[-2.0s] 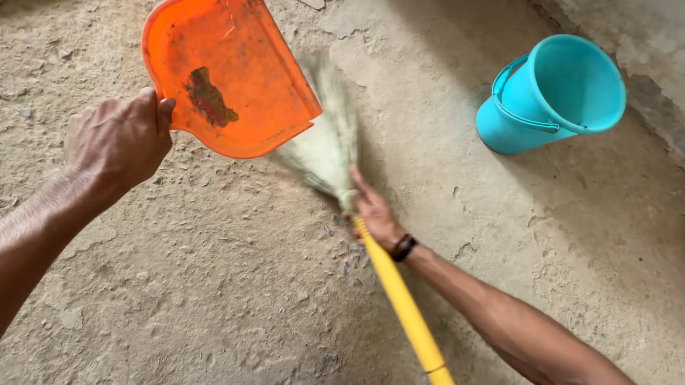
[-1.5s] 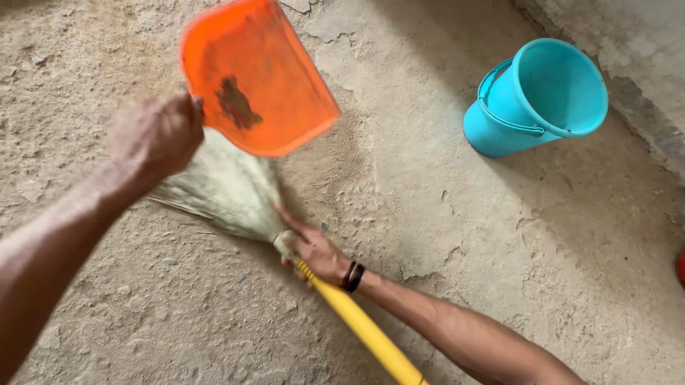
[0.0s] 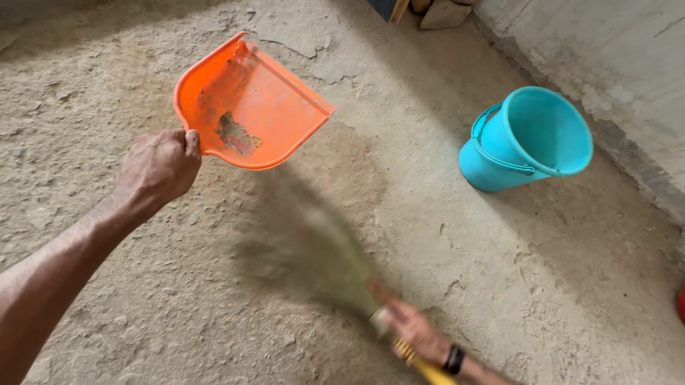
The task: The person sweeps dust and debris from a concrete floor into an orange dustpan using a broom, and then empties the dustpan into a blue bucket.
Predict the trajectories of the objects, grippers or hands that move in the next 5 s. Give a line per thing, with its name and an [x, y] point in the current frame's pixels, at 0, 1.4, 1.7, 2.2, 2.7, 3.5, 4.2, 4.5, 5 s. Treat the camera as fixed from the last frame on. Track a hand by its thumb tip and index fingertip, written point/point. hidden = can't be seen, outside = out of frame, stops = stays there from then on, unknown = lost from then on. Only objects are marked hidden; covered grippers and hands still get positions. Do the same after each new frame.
orange plastic dustpan: [248, 107] [264, 110] [256, 119] [265, 137] [268, 170] [308, 183] [335, 170] [333, 167] [329, 172]
grass broom with yellow handle: [383, 321] [311, 234] [405, 238] [379, 222] [382, 261] [461, 256] [448, 213] [453, 221] [413, 225]
left hand: [194, 132]/[190, 161] [210, 134]/[201, 160] [206, 140]/[196, 166] [217, 154]/[201, 180] [219, 177]/[199, 200] [258, 183]/[241, 204] [293, 163]/[278, 182] [288, 159]/[275, 175] [287, 169]/[275, 184]
right hand: [385, 316]/[372, 289] [309, 223]/[306, 205] [412, 232]/[419, 202] [383, 216]/[387, 188] [386, 253]/[383, 222] [455, 256]/[453, 222] [441, 224]/[465, 184] [442, 233]/[466, 191] [408, 236]/[435, 200]

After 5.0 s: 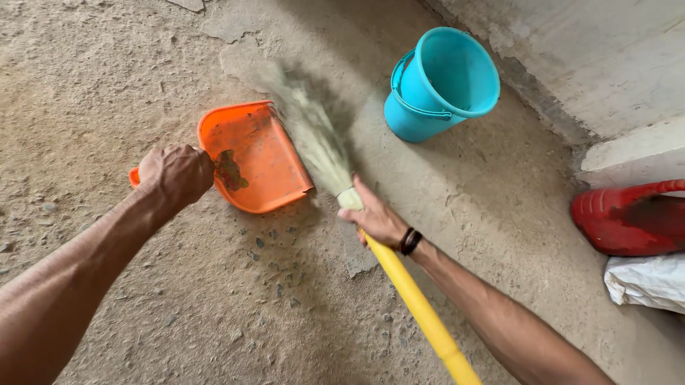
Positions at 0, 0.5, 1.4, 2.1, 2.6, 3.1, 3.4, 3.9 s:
orange plastic dustpan: [252, 158] [255, 159] [248, 163] [223, 160] [218, 163] [204, 171] [207, 173] [193, 191]
grass broom with yellow handle: [350, 200] [407, 198] [364, 215] [340, 178] [372, 189] [320, 220] [373, 192] [333, 239]
left hand: [199, 165]/[189, 185] [208, 164]/[194, 184] [196, 169]/[184, 193] [173, 169]/[158, 199] [166, 175]/[152, 203] [160, 184]/[147, 209] [153, 187]/[140, 216] [148, 198]/[135, 225]
right hand: [346, 213]/[369, 170] [394, 209]/[420, 164] [352, 228]/[375, 187] [332, 188]/[347, 141] [363, 204]/[363, 163] [313, 236]/[321, 190] [355, 207]/[369, 158] [331, 255]/[330, 206]

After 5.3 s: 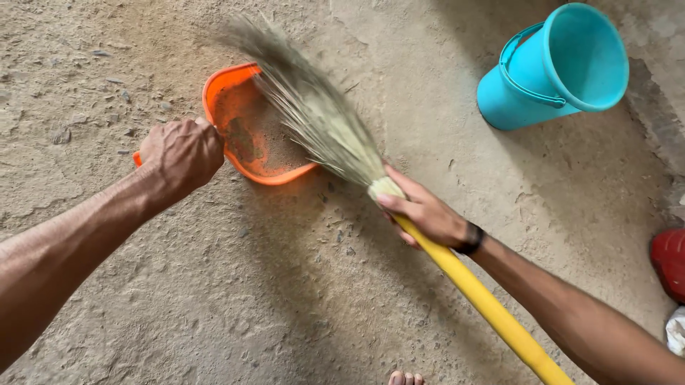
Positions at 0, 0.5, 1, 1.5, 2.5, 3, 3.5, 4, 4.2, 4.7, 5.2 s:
orange plastic dustpan: [255, 126] [249, 131] [244, 138] [237, 142] [213, 150] [206, 157] [207, 163] [195, 173] [193, 172] [191, 135] outside
grass broom with yellow handle: [385, 191] [381, 182] [407, 170] [375, 188] [386, 166] [365, 198] [353, 232] [389, 170] [340, 216] [445, 180] [462, 220]
left hand: [208, 129]/[196, 156] [188, 138]/[178, 163] [186, 143]/[176, 164] [180, 148]/[171, 168] [148, 158]/[139, 182] [138, 164]/[132, 189] [141, 181]/[136, 204] [124, 192]/[118, 214] [124, 193]/[116, 215] [121, 169]/[116, 182] [282, 23]/[266, 38]
right hand: [380, 198]/[376, 160] [378, 190]/[390, 147] [396, 177]/[413, 126] [372, 197]/[377, 164] [375, 169]/[401, 126] [364, 207]/[356, 169] [358, 240]/[360, 197] [379, 178]/[395, 134] [340, 220]/[344, 182] [448, 181]/[434, 147] [469, 224]/[475, 196]

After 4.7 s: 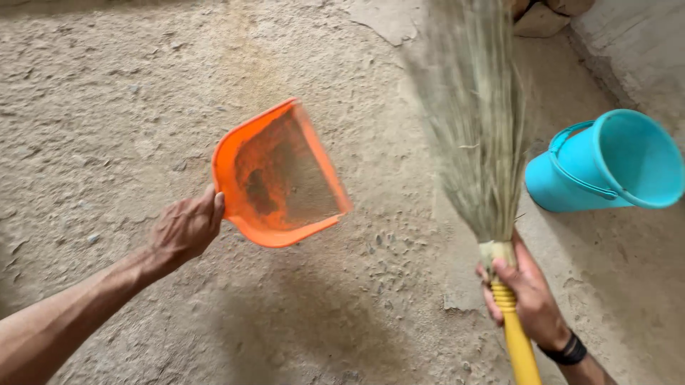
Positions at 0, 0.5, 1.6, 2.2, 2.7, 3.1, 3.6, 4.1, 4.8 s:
orange plastic dustpan: [276, 176] [428, 86] [682, 143] outside [572, 77] [340, 76] [317, 76] [323, 62] [296, 66]
grass broom with yellow handle: [497, 257] [512, 301] [597, 253] [604, 260] [532, 294] [333, 350] [460, 262] [288, 257] [387, 293]
left hand: [222, 196]/[213, 205] [368, 104]/[352, 112] [636, 106]/[673, 85] [652, 125]/outside [501, 49]/[461, 74] [279, 99]/[261, 130] [269, 97]/[261, 123] [270, 73]/[260, 98] [245, 76]/[245, 95]
right hand: [500, 258]/[488, 222] [520, 307]/[529, 279] [589, 261]/[605, 222] [593, 268]/[613, 227] [541, 305]/[526, 258] [344, 346]/[322, 344] [471, 257]/[450, 258] [294, 258]/[288, 267] [406, 291]/[387, 288]

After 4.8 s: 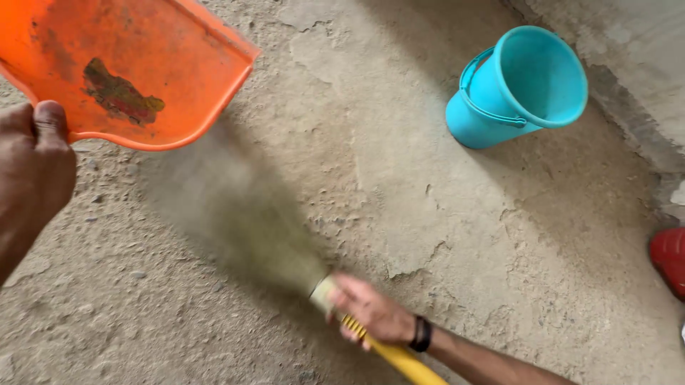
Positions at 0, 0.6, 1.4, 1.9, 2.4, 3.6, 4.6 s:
orange plastic dustpan: [128, 66] [258, 138] [286, 141] [286, 141] [280, 139] [240, 154] [188, 167]
grass broom with yellow handle: [326, 293] [420, 181] [457, 128] [416, 196] [388, 194] [385, 182] [363, 196]
left hand: [48, 98]/[68, 122] [207, 160]/[188, 193] [238, 138]/[227, 169] [243, 137]/[232, 166] [240, 142]/[228, 172] [187, 158]/[179, 193] [125, 181]/[123, 214]
right hand: [343, 286]/[328, 285] [428, 178]/[414, 187] [450, 137]/[469, 99] [418, 211]/[422, 167] [387, 201]/[398, 168] [386, 186]/[390, 153] [369, 213]/[356, 167]

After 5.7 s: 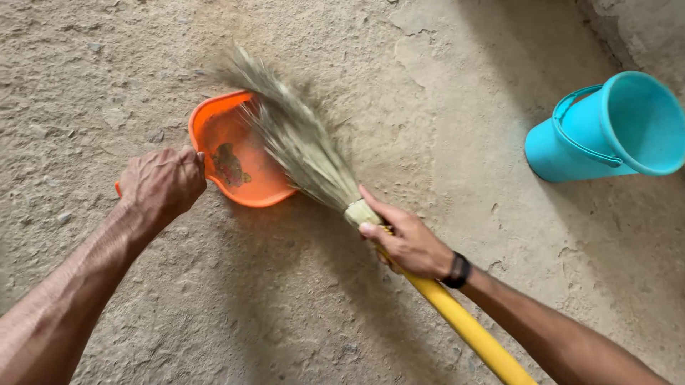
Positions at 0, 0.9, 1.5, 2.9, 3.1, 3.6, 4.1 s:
orange plastic dustpan: [242, 151] [216, 142] outside outside outside outside outside
grass broom with yellow handle: [362, 215] [438, 189] hidden outside outside outside outside
left hand: [198, 154]/[180, 181] [163, 179]/[156, 207] [447, 134]/[409, 139] outside outside outside outside
right hand: [365, 227]/[364, 187] [444, 219]/[436, 158] unknown

